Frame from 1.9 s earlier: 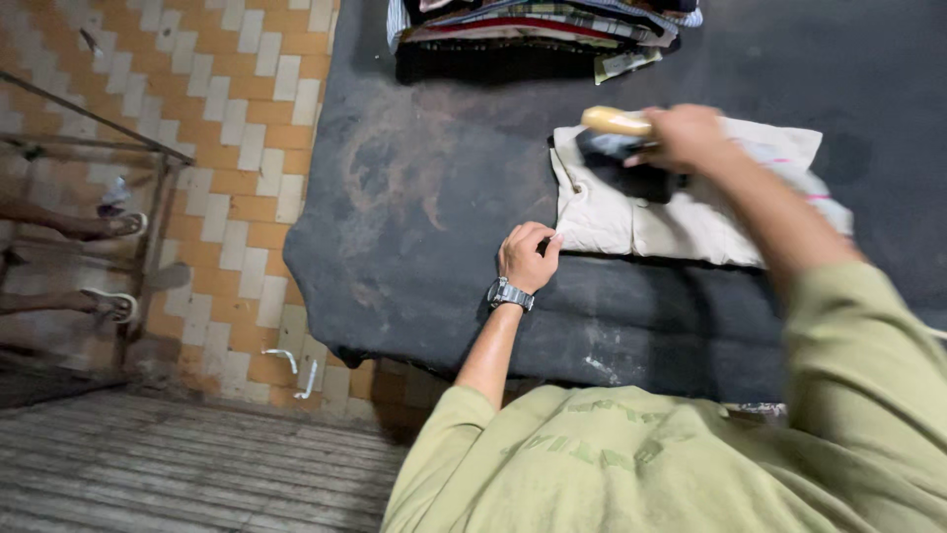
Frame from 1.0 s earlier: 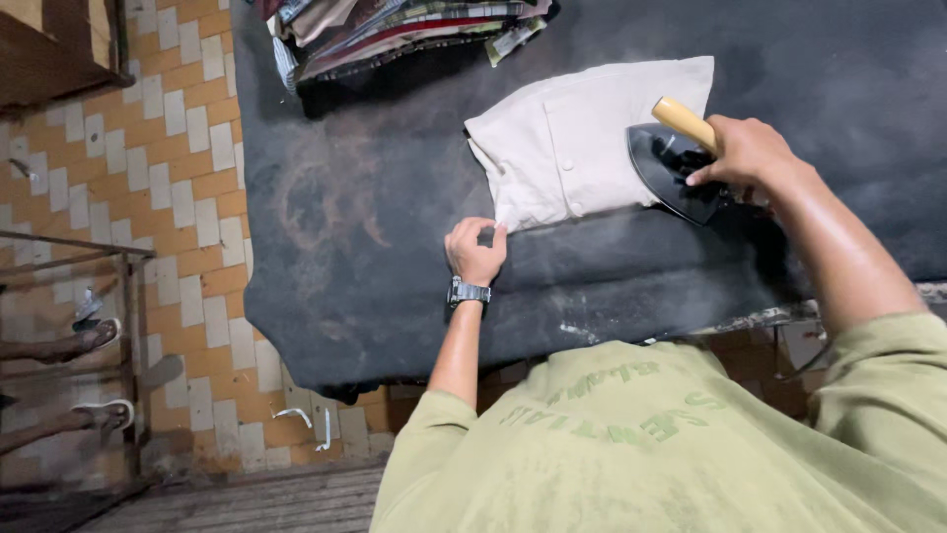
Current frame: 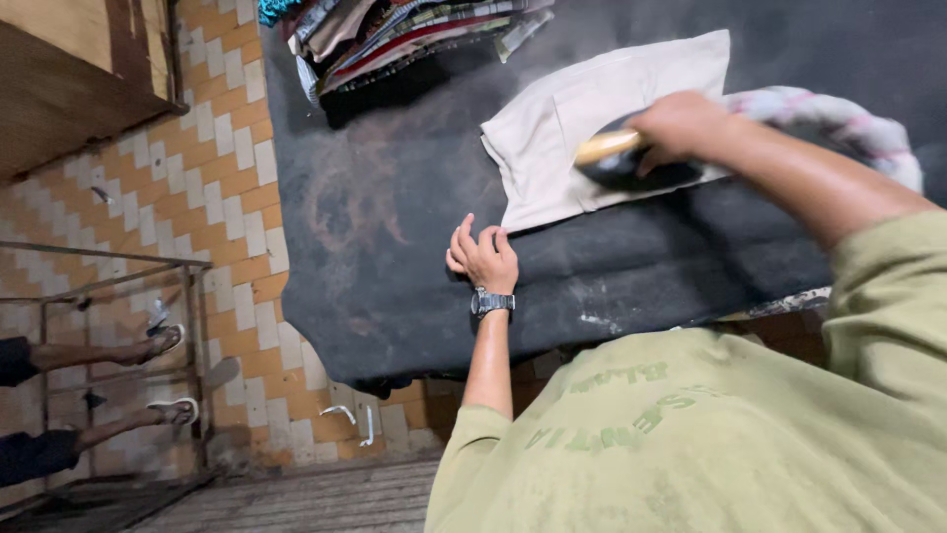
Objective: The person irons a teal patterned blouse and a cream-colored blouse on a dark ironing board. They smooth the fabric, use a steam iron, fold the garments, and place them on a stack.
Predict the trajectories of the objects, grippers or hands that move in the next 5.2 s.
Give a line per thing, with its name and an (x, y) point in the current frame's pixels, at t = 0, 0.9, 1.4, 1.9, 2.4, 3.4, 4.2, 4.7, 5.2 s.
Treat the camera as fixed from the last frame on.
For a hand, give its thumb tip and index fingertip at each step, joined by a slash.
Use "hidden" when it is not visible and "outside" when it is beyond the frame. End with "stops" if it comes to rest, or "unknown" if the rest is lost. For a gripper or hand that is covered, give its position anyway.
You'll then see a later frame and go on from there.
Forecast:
black steam iron with wooden handle: (639, 155) (852, 61) (852, 61) (852, 61) (852, 61) (852, 61) (852, 61) (846, 73) (659, 100)
cream-colored blouse: (607, 126) (632, 109) (610, 21) (615, 148) (622, 155) (627, 156) (625, 163) (614, 166) (614, 166)
left hand: (501, 230)/(499, 231) (535, 165)/(513, 156) (534, 178)/(543, 138) (578, 234)/(568, 205) (614, 97)/(619, 66) (625, 87)/(615, 91) (622, 108)/(625, 91) (532, 145)/(521, 132) (488, 212)/(472, 212)
right hand: (647, 176)/(649, 144) (525, 138)/(526, 129) (739, 12)/outside (708, 180)/(729, 158) (682, 196)/(697, 178) (721, 210)/(728, 196) (723, 207)/(731, 193) (870, 71)/(910, 59) (659, 99)/(681, 67)

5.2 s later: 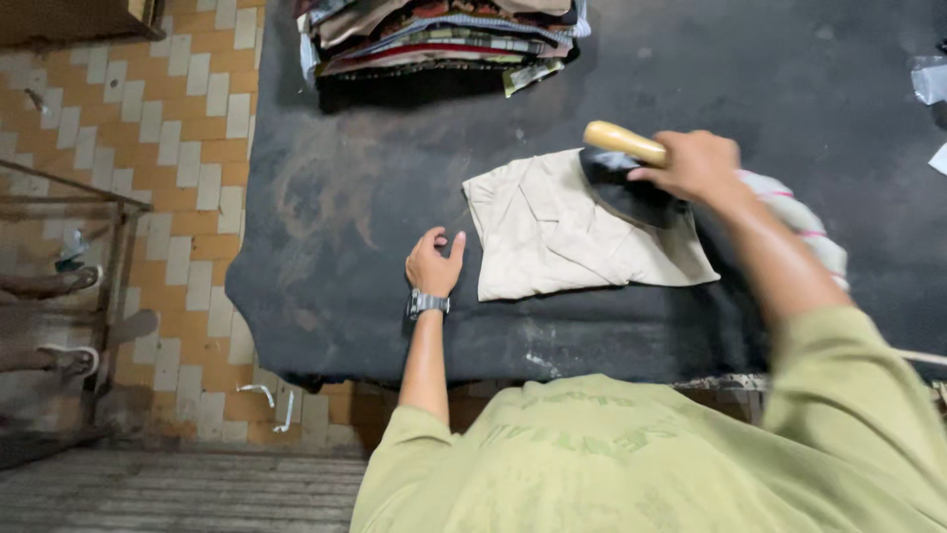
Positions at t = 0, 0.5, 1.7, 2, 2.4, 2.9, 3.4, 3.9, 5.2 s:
black steam iron with wooden handle: (636, 178) (617, 208) (523, 190) (504, 189) (525, 186) (582, 262) (485, 312) (673, 250) (604, 297)
left hand: (460, 237)/(443, 233) (457, 234)/(446, 234) (465, 184)/(446, 175) (493, 311)/(480, 298) (483, 302)/(473, 295) (473, 296)/(471, 292) (395, 270)/(388, 270) (361, 292)/(352, 295) (420, 277)/(412, 275)
right hand: (637, 177)/(661, 153) (616, 223)/(629, 195) (524, 187)/(536, 168) (510, 196)/(514, 171) (533, 189)/(558, 173) (582, 259)/(605, 240) (488, 309)/(493, 289) (667, 261)/(700, 240) (612, 306)/(607, 286)

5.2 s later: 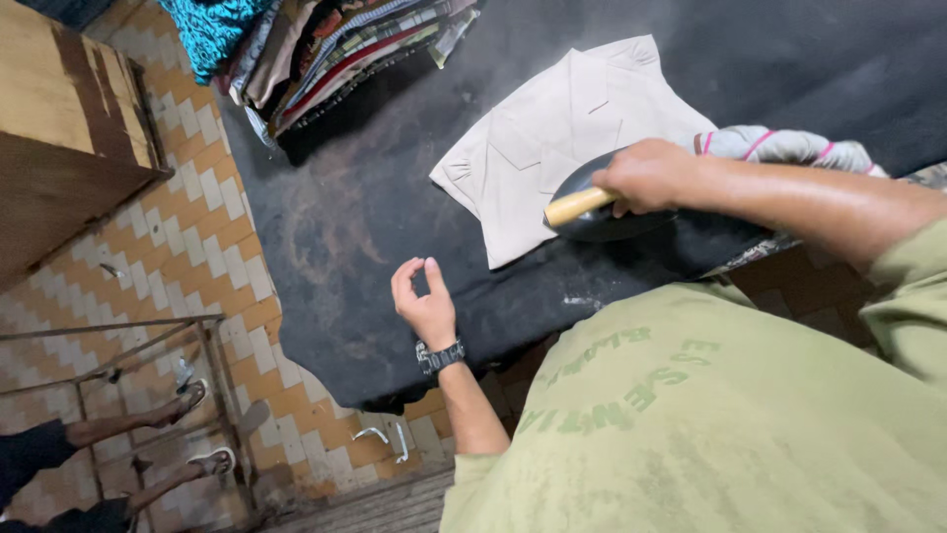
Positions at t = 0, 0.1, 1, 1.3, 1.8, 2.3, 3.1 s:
black steam iron with wooden handle: (614, 203) (622, 186) (801, 21) stops
cream-colored blouse: (562, 145) (562, 145) (575, 138) (562, 134) outside outside outside
left hand: (428, 262)/(420, 263) (439, 256)/(430, 255) (511, 210)/(514, 232) (494, 202)/(500, 215) (99, 25)/outside outside (590, 220)/(541, 192)
right hand: (624, 207)/(611, 190) (635, 197)/(626, 174) (680, 110)/(699, 114) (678, 75)/(673, 78) outside (505, 132)/(505, 119) (685, 177)/(683, 172)

